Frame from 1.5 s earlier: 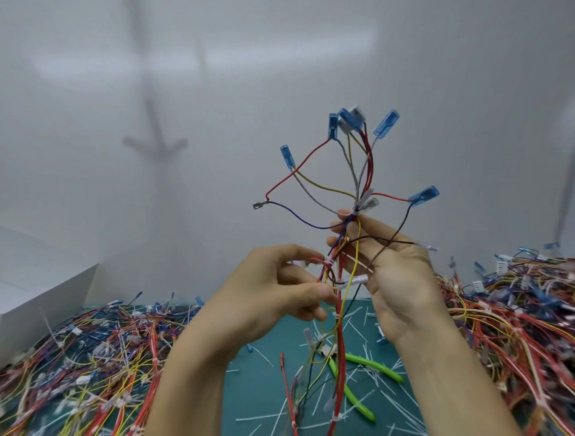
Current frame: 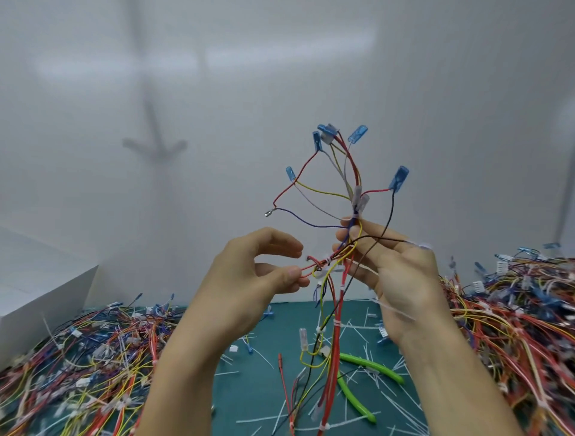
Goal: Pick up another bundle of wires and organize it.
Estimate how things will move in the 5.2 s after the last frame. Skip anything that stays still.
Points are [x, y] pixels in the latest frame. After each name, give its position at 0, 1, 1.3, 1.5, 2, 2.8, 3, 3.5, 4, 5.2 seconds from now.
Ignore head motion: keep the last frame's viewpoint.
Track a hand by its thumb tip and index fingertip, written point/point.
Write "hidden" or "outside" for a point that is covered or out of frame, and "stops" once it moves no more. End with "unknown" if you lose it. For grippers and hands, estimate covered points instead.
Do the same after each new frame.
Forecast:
multicolored wire bundle with blue connectors: [345, 270] [338, 277] [304, 268] [285, 269] [284, 268] [332, 236] [344, 235] [346, 239] [356, 237] [351, 241]
left hand: [297, 270]/[304, 253] [337, 287]/[336, 264] [306, 257]/[305, 235] [287, 251]/[284, 227] [282, 240]/[277, 210] [277, 242]/[281, 252] [283, 269]/[293, 288] [314, 275]/[318, 282] [324, 324]/[323, 307] [245, 301]/[278, 286]
right hand: [352, 230]/[343, 224] [338, 230]/[348, 230] [329, 239]/[326, 226] [344, 227]/[336, 224] [286, 303]/[282, 303] [326, 243]/[319, 235] [340, 236]/[331, 229] [346, 230]/[335, 223] [358, 226]/[349, 219] [358, 228]/[349, 218]

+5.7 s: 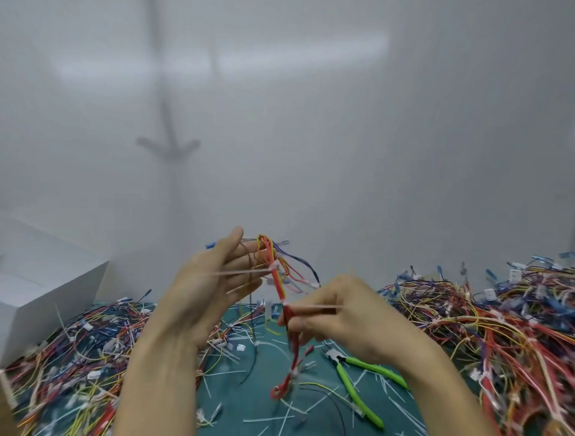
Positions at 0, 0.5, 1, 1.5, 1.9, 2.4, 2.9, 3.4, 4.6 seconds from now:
multicolored wire bundle with blue connectors: [281, 292] [292, 266] [328, 263] [360, 260] [357, 261] [350, 252] [343, 240] [342, 270] [278, 289]
left hand: [247, 233]/[272, 249] [291, 260]/[295, 248] [327, 255]/[331, 243] [323, 331]/[307, 286] [296, 341]/[286, 347] [260, 281]/[263, 287] [260, 261]/[262, 260] [247, 262]/[271, 253] [281, 240]/[289, 240]
right hand: [290, 321]/[276, 315] [348, 263]/[336, 264] [316, 243]/[319, 232] [367, 231]/[368, 216] [379, 226]/[379, 221] [387, 228]/[385, 221] [383, 229]/[380, 223] [364, 239]/[359, 228] [342, 357]/[357, 346]

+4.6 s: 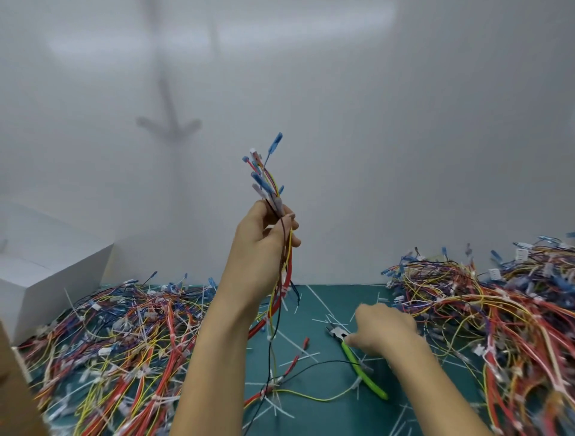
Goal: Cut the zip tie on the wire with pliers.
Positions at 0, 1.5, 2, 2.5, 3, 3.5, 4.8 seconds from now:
green-handled cutting pliers: [355, 351] [361, 233] [320, 251] [324, 247] [326, 249] [332, 252] [339, 256]
left hand: [288, 216]/[296, 216] [277, 224]/[292, 217] [283, 221]/[295, 211] [289, 219]/[299, 209] [294, 218]/[302, 207] [296, 218]/[307, 203] [297, 211]/[309, 192]
right hand: [348, 334]/[361, 324] [364, 224]/[344, 225] [317, 232]/[306, 267] [322, 229]/[317, 266] [324, 229]/[321, 269] [329, 229]/[325, 270] [330, 227]/[324, 271]

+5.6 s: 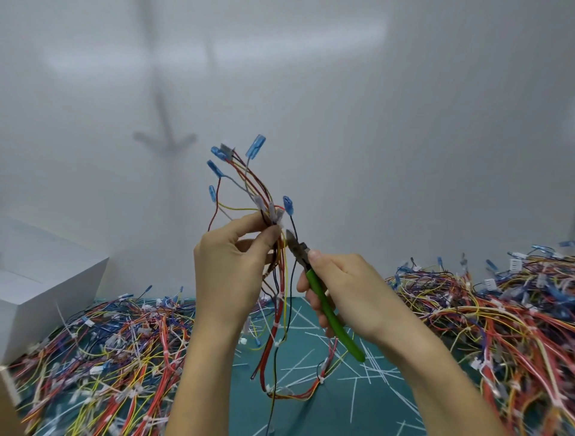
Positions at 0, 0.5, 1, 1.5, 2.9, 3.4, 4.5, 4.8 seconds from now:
multicolored wire bundle with blue connectors: [280, 274] [295, 275] [330, 265] [322, 264] [330, 269] [342, 265] [315, 266] [315, 263]
green-handled cutting pliers: [314, 280] [331, 252] [373, 239] [372, 246] [364, 233] [371, 238] [337, 264] [339, 266]
left hand: [276, 226]/[283, 211] [281, 233]/[287, 229] [257, 213]/[266, 235] [321, 250]/[328, 252] [325, 259]/[325, 268] [334, 244]/[343, 247] [296, 241]/[301, 244] [297, 241]/[301, 241]
right hand: [310, 246]/[300, 291] [291, 266]/[304, 261] [331, 247]/[345, 237] [338, 240]/[348, 233] [328, 245]/[338, 236] [341, 241]/[350, 241] [316, 256]/[332, 265] [317, 255]/[333, 266]

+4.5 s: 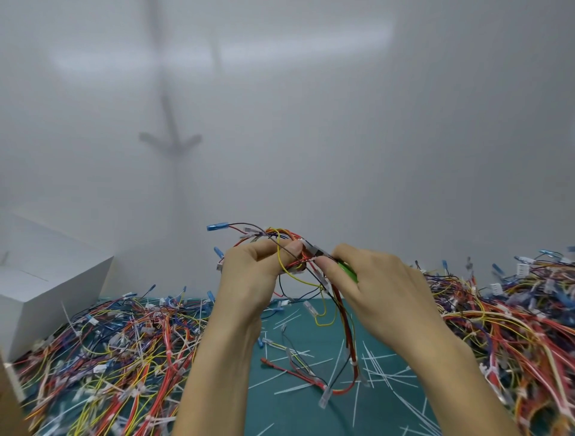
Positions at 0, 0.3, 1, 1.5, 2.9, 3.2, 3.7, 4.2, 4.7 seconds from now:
multicolored wire bundle with blue connectors: [319, 268] [319, 266] [317, 259] [316, 260] [317, 260] [317, 260] [314, 256] [323, 259] [334, 265]
green-handled cutting pliers: [341, 267] [343, 268] [342, 265] [341, 266] [342, 267] [343, 267] [334, 275] [360, 251] [363, 247]
left hand: [301, 243]/[306, 246] [302, 243]/[306, 243] [306, 237]/[307, 233] [306, 236]/[307, 232] [306, 238]/[310, 234] [307, 238]/[309, 234] [301, 236]/[305, 235] [296, 237]/[298, 241] [247, 229]/[260, 220]
right hand: [320, 258]/[336, 267] [321, 257]/[337, 269] [322, 247]/[344, 283] [322, 247]/[339, 280] [325, 244]/[337, 282] [324, 243]/[338, 283] [326, 238]/[324, 287] [323, 260]/[325, 260] [330, 252]/[333, 252]

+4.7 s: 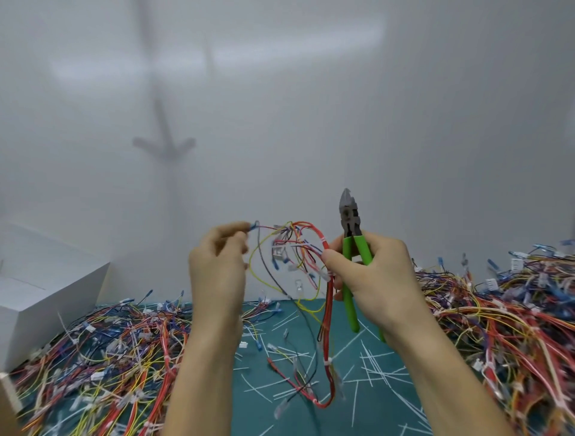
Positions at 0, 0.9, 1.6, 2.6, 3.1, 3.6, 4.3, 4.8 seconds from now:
multicolored wire bundle with blue connectors: [328, 265] [308, 281] [294, 280] [294, 275] [291, 275] [290, 271] stops
green-handled cutting pliers: [357, 247] [329, 255] [327, 254] [332, 268] [322, 267] [322, 270] [318, 274] [317, 274]
left hand: [241, 232]/[253, 223] [293, 266]/[299, 257] [294, 237]/[289, 231] [287, 234]/[281, 230] [286, 230]/[278, 225] [289, 228]/[276, 229] [285, 229]/[268, 236] [286, 229]/[271, 235]
right hand: [324, 253]/[327, 253] [301, 255]/[307, 266] [297, 254]/[298, 259] [311, 254]/[326, 285] [301, 245]/[314, 288] [305, 245]/[311, 291] [303, 246]/[310, 294] [302, 248]/[307, 296]

